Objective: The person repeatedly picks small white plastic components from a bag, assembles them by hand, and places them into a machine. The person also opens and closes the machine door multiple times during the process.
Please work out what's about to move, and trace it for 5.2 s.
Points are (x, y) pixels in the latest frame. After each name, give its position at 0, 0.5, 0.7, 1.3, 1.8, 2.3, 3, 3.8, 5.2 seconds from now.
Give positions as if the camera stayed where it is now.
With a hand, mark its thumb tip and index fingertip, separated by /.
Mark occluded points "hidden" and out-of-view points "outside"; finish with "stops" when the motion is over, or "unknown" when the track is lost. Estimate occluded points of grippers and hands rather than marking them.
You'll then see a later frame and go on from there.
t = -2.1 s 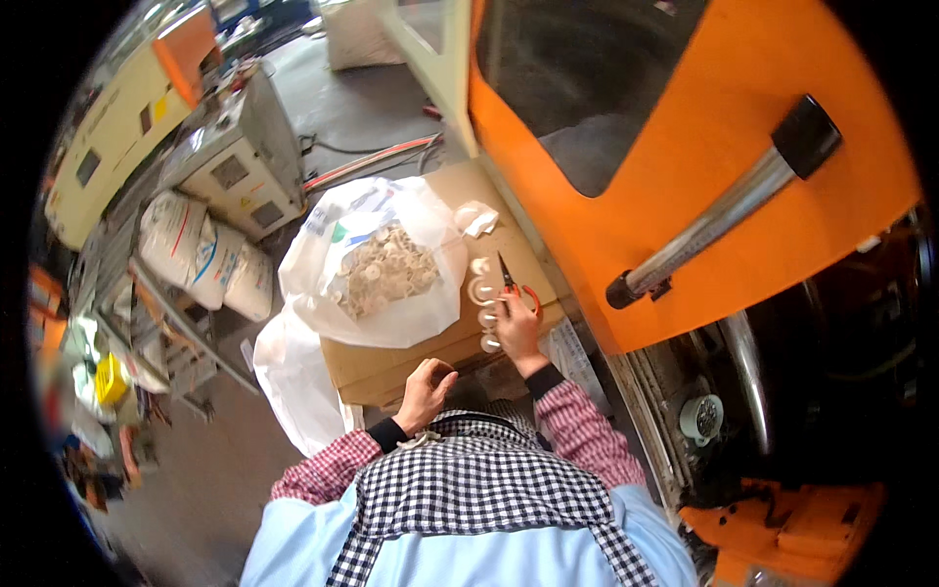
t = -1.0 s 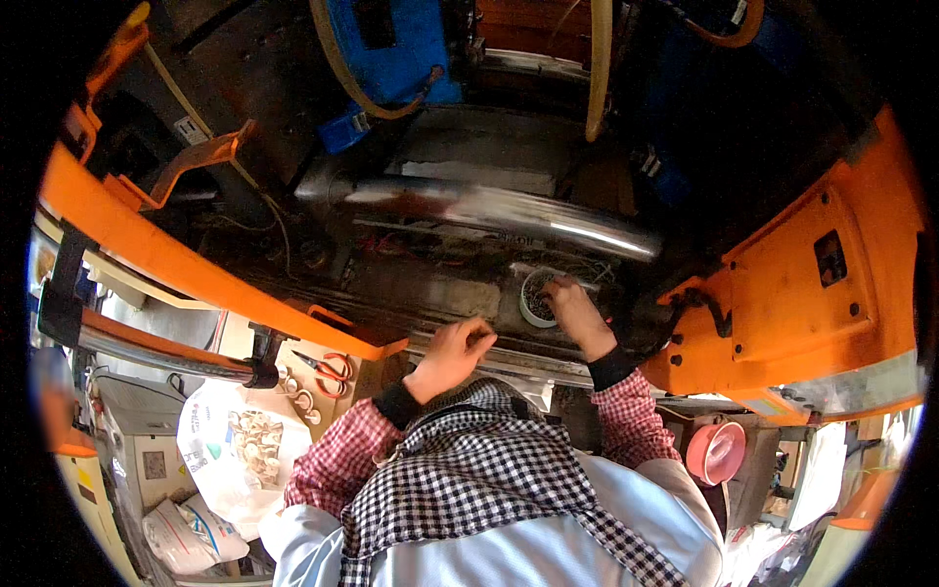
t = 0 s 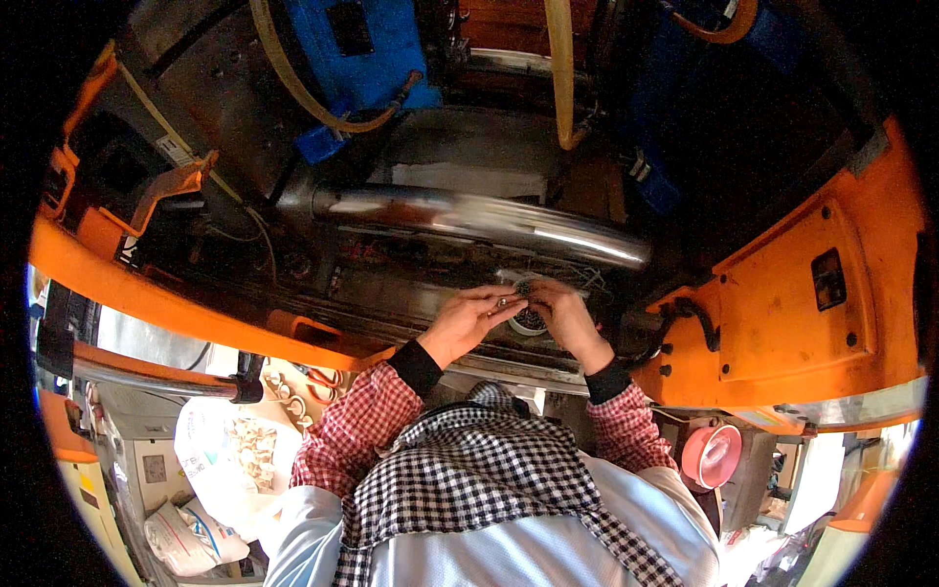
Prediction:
handful of small metal inserts: (512, 299) (482, 307) (471, 286) hidden hidden (417, 262) hidden hidden hidden
left hand: (496, 299)/(511, 290) (484, 298)/(494, 293) (462, 285)/(473, 277) (415, 307)/(431, 303) (412, 309)/(426, 303) (414, 265)/(422, 282) (403, 258)/(424, 269) (399, 281)/(413, 287) (420, 307)/(438, 300)
right hand: (534, 304)/(529, 294) (502, 302)/(502, 294) (484, 285)/(484, 280) (465, 48)/(469, 38) (451, 58)/(461, 41) (425, 258)/(424, 248) (458, 76)/(456, 73) (450, 33)/(451, 27) outside

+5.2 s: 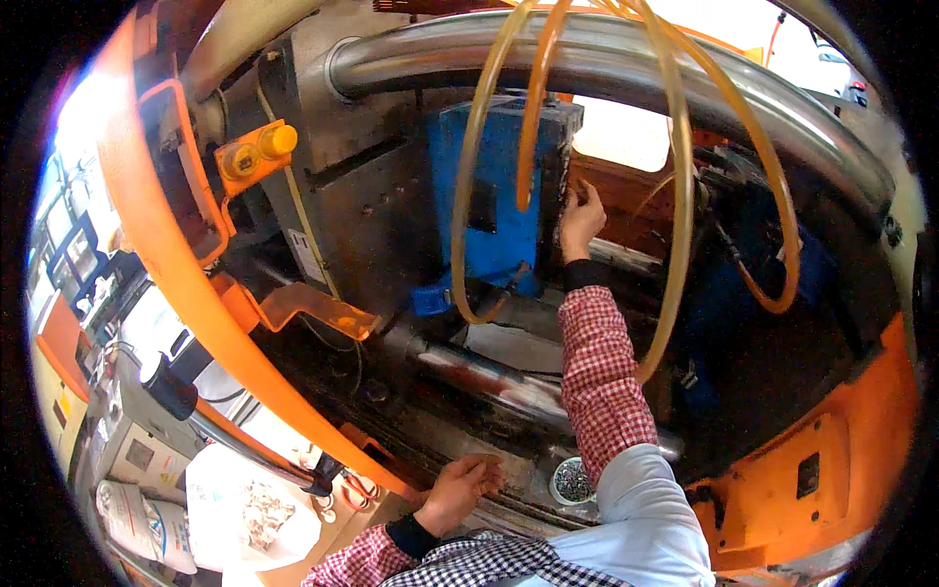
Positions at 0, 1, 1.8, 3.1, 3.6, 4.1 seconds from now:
left hand: (482, 463)/(498, 460) (491, 468)/(504, 467) (480, 429)/(501, 450) (468, 461)/(492, 469) (482, 470)/(497, 480) (483, 481)/(495, 488)
right hand: (574, 190)/(584, 181) (571, 213)/(593, 181) (497, 442)/(498, 435) (567, 171)/(570, 159) (581, 204)/(578, 181) (574, 215)/(568, 189)

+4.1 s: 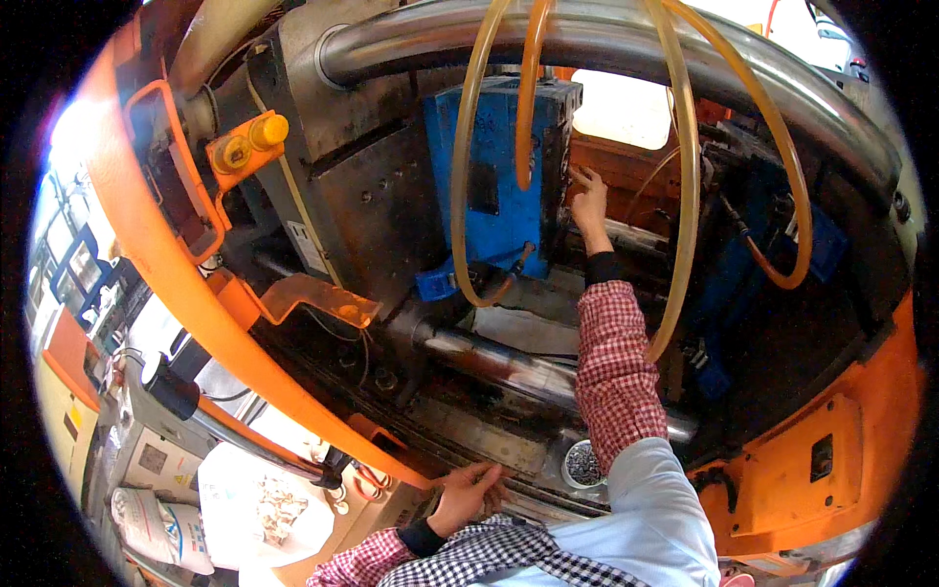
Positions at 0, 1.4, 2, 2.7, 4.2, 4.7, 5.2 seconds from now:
orange sliding machine door: (183, 301) (226, 292) (581, 431) (548, 402) (290, 466) stops
white plastic runner with molded parts: (337, 496) (337, 496) (337, 496) (337, 496) (285, 562) (277, 567) (271, 571)
left hand: (495, 467)/(508, 474) (335, 459)/(336, 454) outside/(646, 571) outside (273, 561)/(282, 555) (273, 558)/(279, 556) (264, 562)/(271, 561)
right hand: (579, 194)/(573, 169) (487, 457)/(496, 460) (488, 542)/(498, 542) (479, 540)/(485, 533) (284, 551)/(282, 550) (290, 547)/(292, 552) (293, 551)/(283, 544)

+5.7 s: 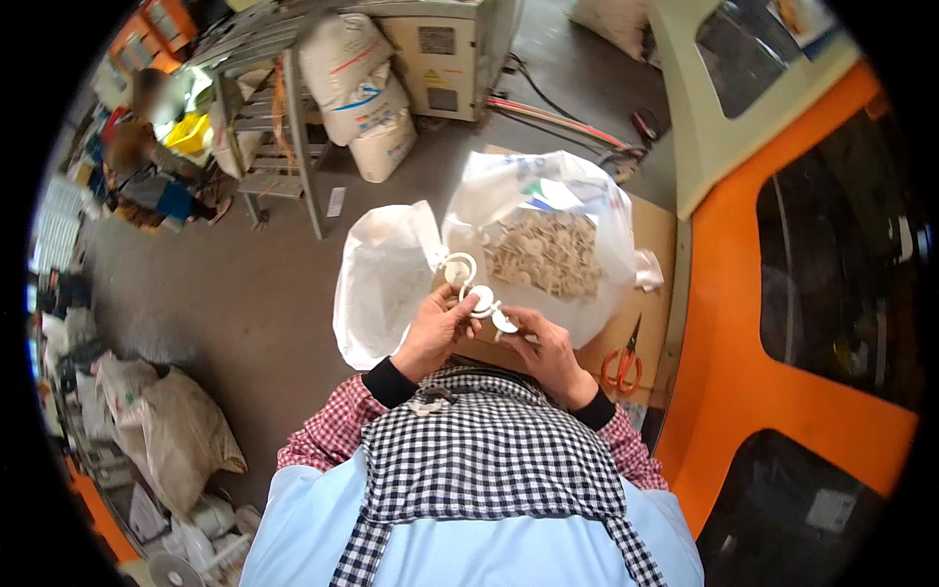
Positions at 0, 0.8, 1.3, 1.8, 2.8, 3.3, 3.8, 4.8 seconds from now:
white plastic runner with molded parts: (472, 293) (495, 294) (494, 285) (493, 280) (500, 287) (503, 270) (511, 265) (531, 275)
left hand: (474, 295)/(480, 294) (494, 297)/(501, 301) (497, 294)/(499, 293) (498, 294)/(501, 288) (501, 296)/(507, 292) (489, 290)/(490, 277) (503, 278)/(516, 280) (504, 289)/(505, 273)
right hand: (508, 338)/(511, 307) (522, 340)/(527, 306) (523, 329)/(537, 291) (531, 321)/(530, 307) (537, 320)/(531, 298) (542, 287)/(531, 304) (524, 295)/(521, 288) (528, 290)/(523, 299)

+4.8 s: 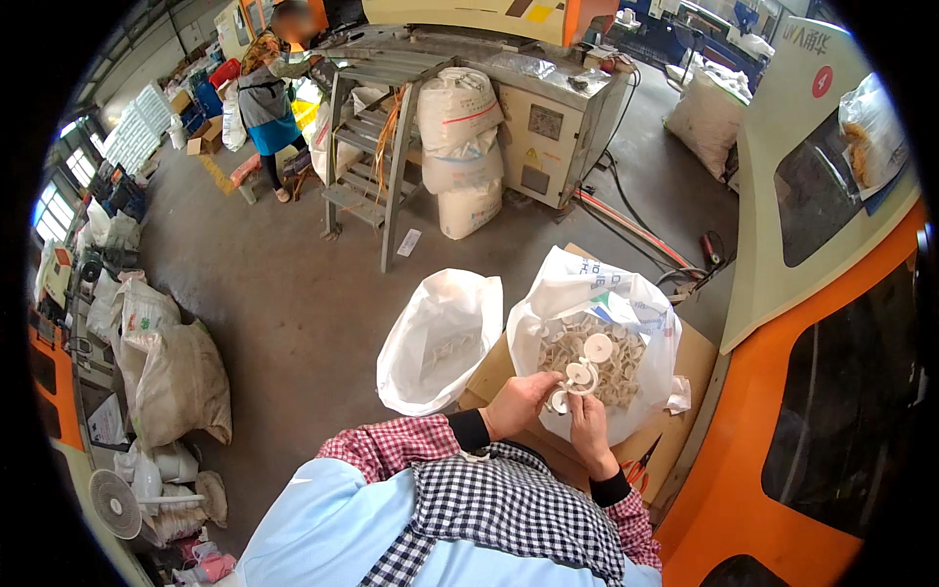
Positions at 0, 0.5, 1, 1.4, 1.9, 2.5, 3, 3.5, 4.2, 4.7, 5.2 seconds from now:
white plastic runner with molded parts: (580, 377) (559, 354) (567, 389) (544, 386) (537, 372) (555, 354) (547, 346) (555, 359) (517, 351) (414, 372) hidden
left hand: (555, 384)/(560, 371) (544, 371)/(553, 358) (555, 399)/(565, 400) (541, 379)/(553, 392) (536, 369)/(541, 374) (555, 372)/(556, 362) (552, 352)/(556, 354) (548, 357)/(551, 362) (508, 368)/(508, 354) (416, 388)/(416, 383) (419, 349)/(414, 344)
right hand: (574, 390)/(566, 397) (609, 371)/(604, 388) (602, 374)/(604, 342) (567, 393)/(559, 378) (573, 398)/(572, 391) (590, 376)/(578, 380) (601, 373)/(608, 361) (568, 389)/(566, 379) (611, 360)/(598, 367) (614, 351)/(621, 361) outside

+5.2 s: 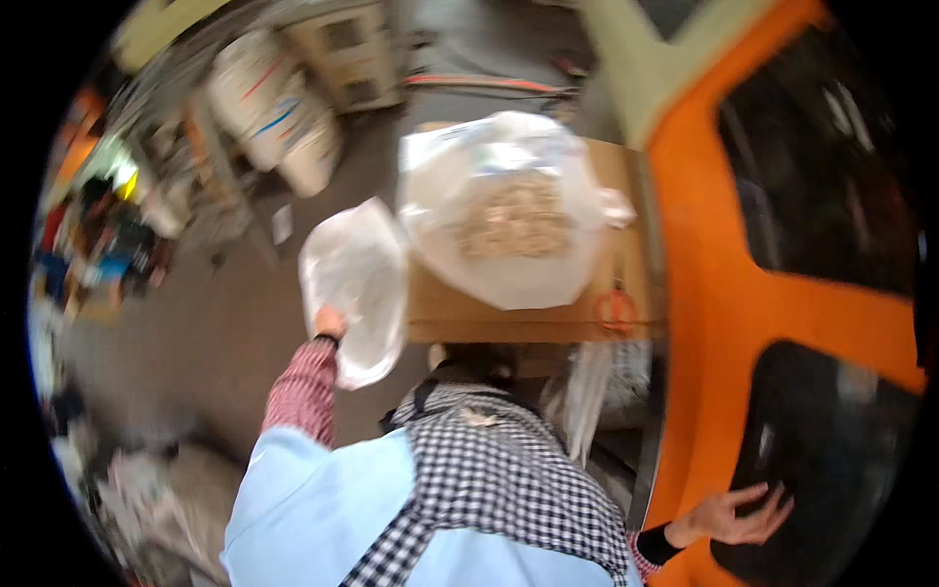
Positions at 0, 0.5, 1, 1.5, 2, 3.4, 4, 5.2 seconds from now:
orange sliding machine door: (800, 448) (818, 454) (860, 421) (905, 283) (860, 256) (835, 380) stops
left hand: (341, 315)/(334, 314) (528, 340)/(517, 332) (705, 516)/(734, 508) (757, 392)/(752, 391) (746, 331)/(745, 326) (634, 440)/(632, 432) (706, 463)/(696, 462) (715, 436)/(708, 446)
right hand: (772, 487)/(784, 486) outside (696, 579)/(707, 571) (833, 369)/(831, 365) (849, 407)/(846, 405) (683, 480)/(687, 472) (688, 475)/(689, 471) (686, 471)/(690, 463)

